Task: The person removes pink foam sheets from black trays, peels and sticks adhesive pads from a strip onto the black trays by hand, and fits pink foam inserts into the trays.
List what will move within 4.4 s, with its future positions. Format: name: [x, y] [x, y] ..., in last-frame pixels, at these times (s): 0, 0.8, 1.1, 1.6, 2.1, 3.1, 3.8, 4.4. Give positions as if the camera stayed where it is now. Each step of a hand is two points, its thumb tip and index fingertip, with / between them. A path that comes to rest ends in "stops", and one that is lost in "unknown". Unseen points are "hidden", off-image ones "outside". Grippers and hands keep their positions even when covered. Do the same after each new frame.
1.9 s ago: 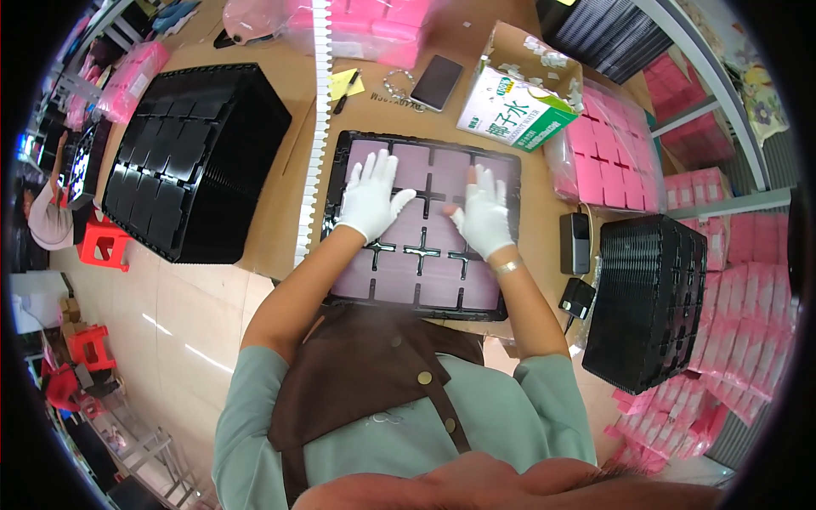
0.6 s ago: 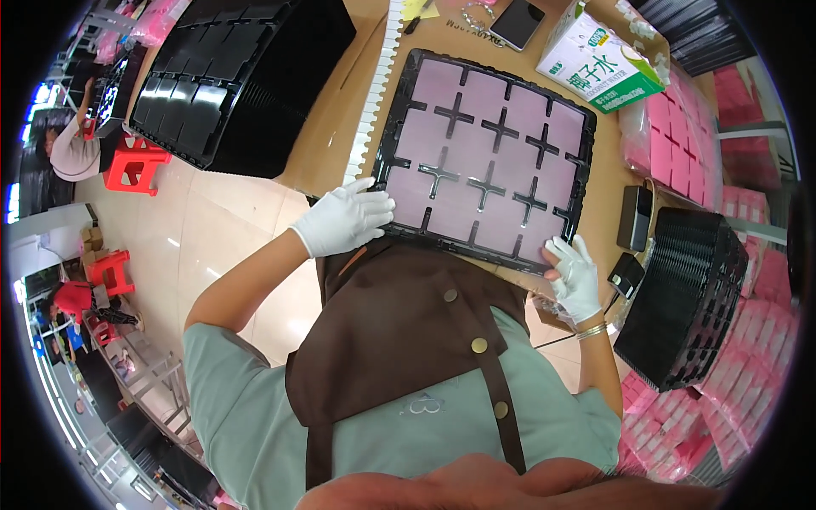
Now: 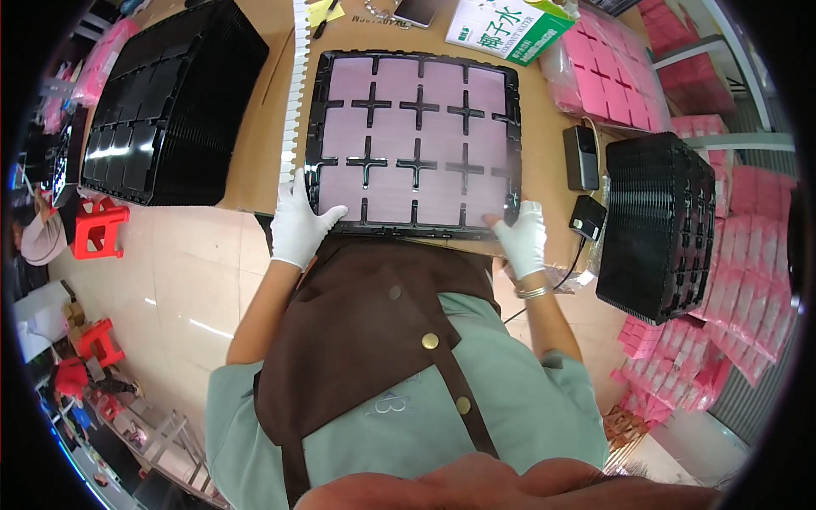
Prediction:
black tray lined with pink foam: [416, 145] [337, 48] hidden [128, 101] [133, 120] stops
white strip of adhesive pads: [296, 83] [296, 83] [296, 83] [296, 83] [292, 27] [280, 14] [276, 13] [275, 21]
small white adhesive pad: hidden hidden hidden hidden hidden [313, 200] [367, 70] [352, 68]
left hand: [336, 209]/[298, 170] [178, 181]/[179, 160] [54, 232]/[32, 234] [178, 143]/[174, 128] [291, 173]/[270, 161] [287, 172]/[298, 165] [271, 176]/[283, 175] [284, 166]/[296, 164]
right hand: [493, 217]/[520, 200] [544, 178]/[589, 133] unknown

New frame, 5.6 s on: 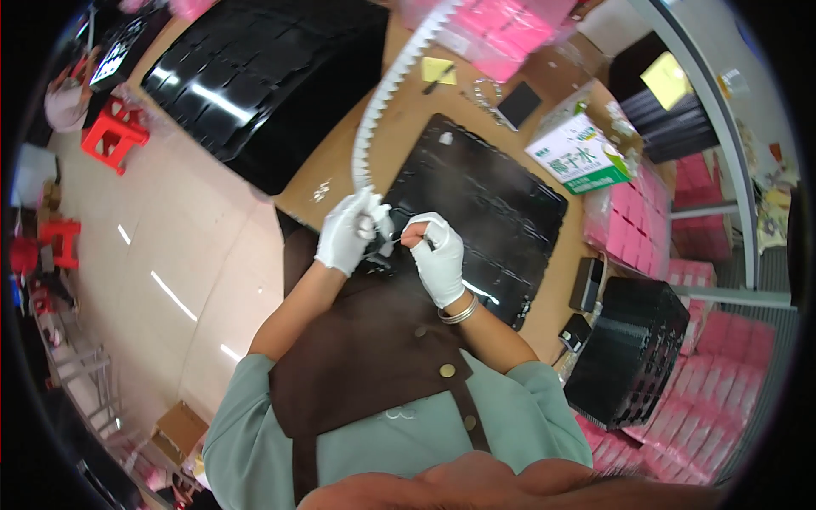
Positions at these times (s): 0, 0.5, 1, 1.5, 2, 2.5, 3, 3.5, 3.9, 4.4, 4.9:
white strip of adhesive pads: [389, 83] [401, 91] [395, 105] [387, 121] [397, 119] [390, 117] [387, 118] [389, 118] [404, 99] [419, 103] [401, 100]
small white adhesive pad: [396, 240] [546, 202] [547, 204] [547, 204] [547, 204] [547, 204] [547, 204] [547, 204] [546, 208] stops
small white adhesive pad: hidden hidden [391, 233] [504, 259] [502, 308] [503, 309] [504, 311] [509, 316] hidden hidden hidden
left hand: [362, 193]/[375, 194] [366, 198]/[373, 203] [384, 214]/[389, 212] [376, 206]/[382, 207] [385, 211]/[389, 213] [384, 217]/[388, 217] [384, 218]/[387, 219] [382, 216]/[386, 217] [340, 193]/[344, 193] [365, 219]/[369, 220] [367, 219]/[369, 220]
right hand: [413, 234]/[417, 232] [546, 205]/[552, 203] [394, 236]/[394, 231] [508, 265]/[511, 262] [507, 305]/[513, 304] [523, 313]/[517, 304] [509, 314]/[511, 308] [517, 308]/[519, 306] [550, 208]/[552, 205] [547, 210]/[549, 208] [553, 211]/[549, 212]

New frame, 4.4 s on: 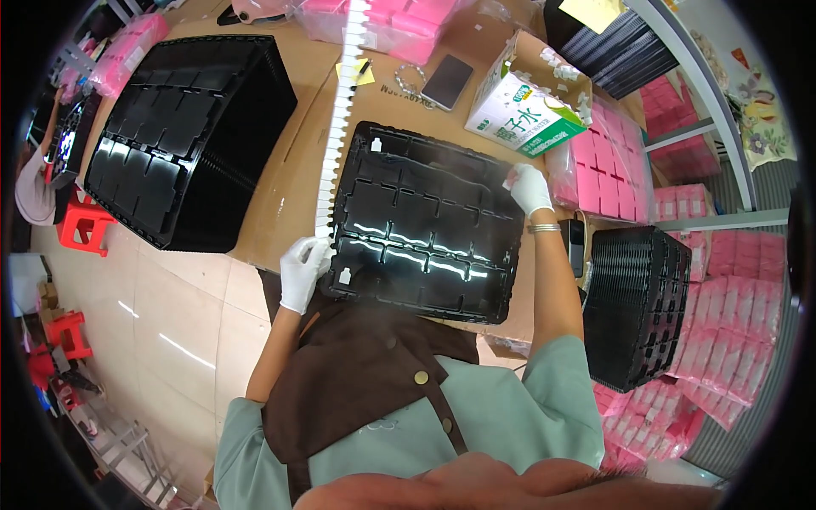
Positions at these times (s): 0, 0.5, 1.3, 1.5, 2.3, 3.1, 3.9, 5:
white strip of adhesive pads: [340, 115] [320, 119] [324, 120] [285, 124] [307, 123] [304, 124] [295, 105] [285, 157]
left hand: [322, 244]/[327, 244] [324, 244]/[327, 243] [309, 241]/[314, 238] [307, 249]/[309, 246] [302, 242]/[302, 238] [303, 240]/[303, 237] [314, 243]/[316, 242] [310, 257]/[293, 237]
right hand: [512, 181]/[513, 179] [517, 181]/[514, 183] [416, 153]/[418, 152] [470, 158]/[470, 159] [510, 183]/[515, 181] [506, 168]/[507, 167] [393, 141]/[392, 140] [364, 275]/[363, 270]

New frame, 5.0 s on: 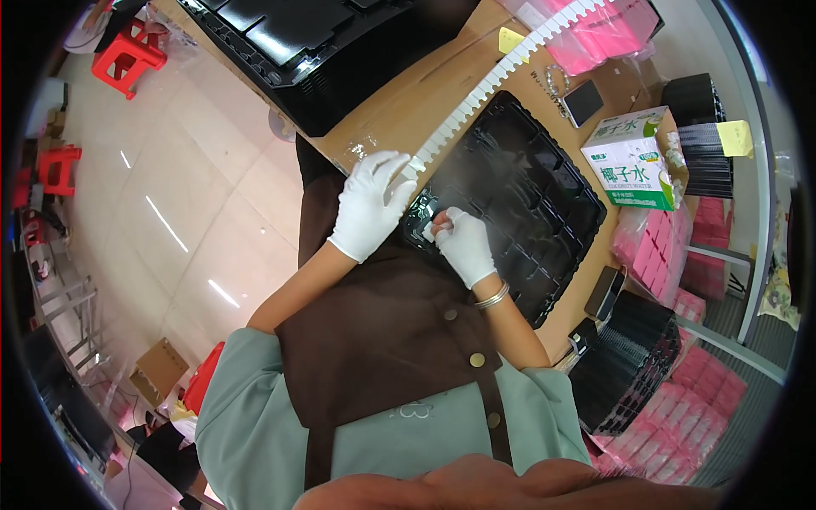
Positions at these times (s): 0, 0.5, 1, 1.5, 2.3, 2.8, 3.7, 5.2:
white strip of adhesive pads: [491, 83] [516, 80] [572, 84] [563, 119] stops
pink foam insert sheet: hidden hidden [667, 241] [680, 239] [523, 227] [512, 224] [532, 227] [538, 218]
left hand: [410, 186]/[403, 158] [420, 205]/[426, 196] [415, 190]/[421, 179] [437, 168]/[440, 165] [456, 185]/[457, 187] [469, 188]/[459, 182] [491, 181]/[495, 144] [451, 145]/[443, 113]
right hand: [439, 229]/[438, 224] [609, 185]/[609, 178] [676, 215]/[676, 215] [681, 267]/[684, 263] [569, 267]/[574, 264] [578, 214]/[586, 213] [608, 214]/[607, 210] [660, 403]/[641, 390]

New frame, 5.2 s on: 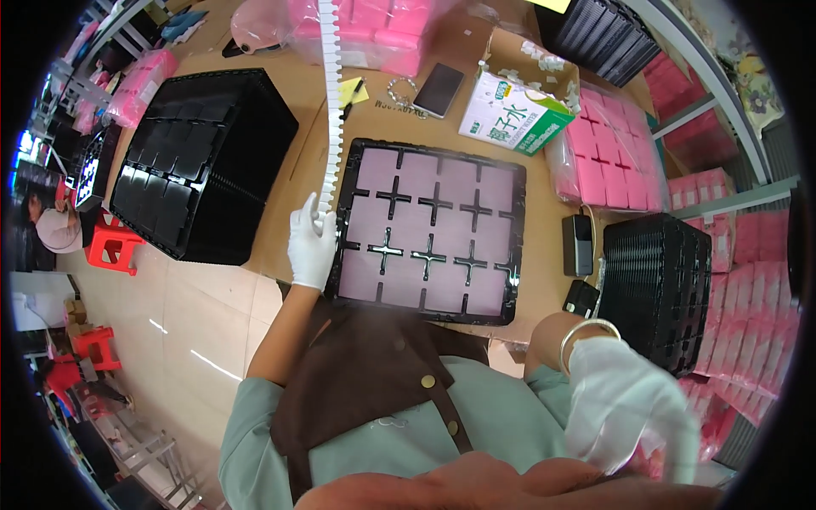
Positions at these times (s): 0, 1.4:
left hand: [331, 217]/[312, 197] [393, 178]/[379, 154]
right hand: [617, 367]/[571, 362] [466, 202]/[498, 171]

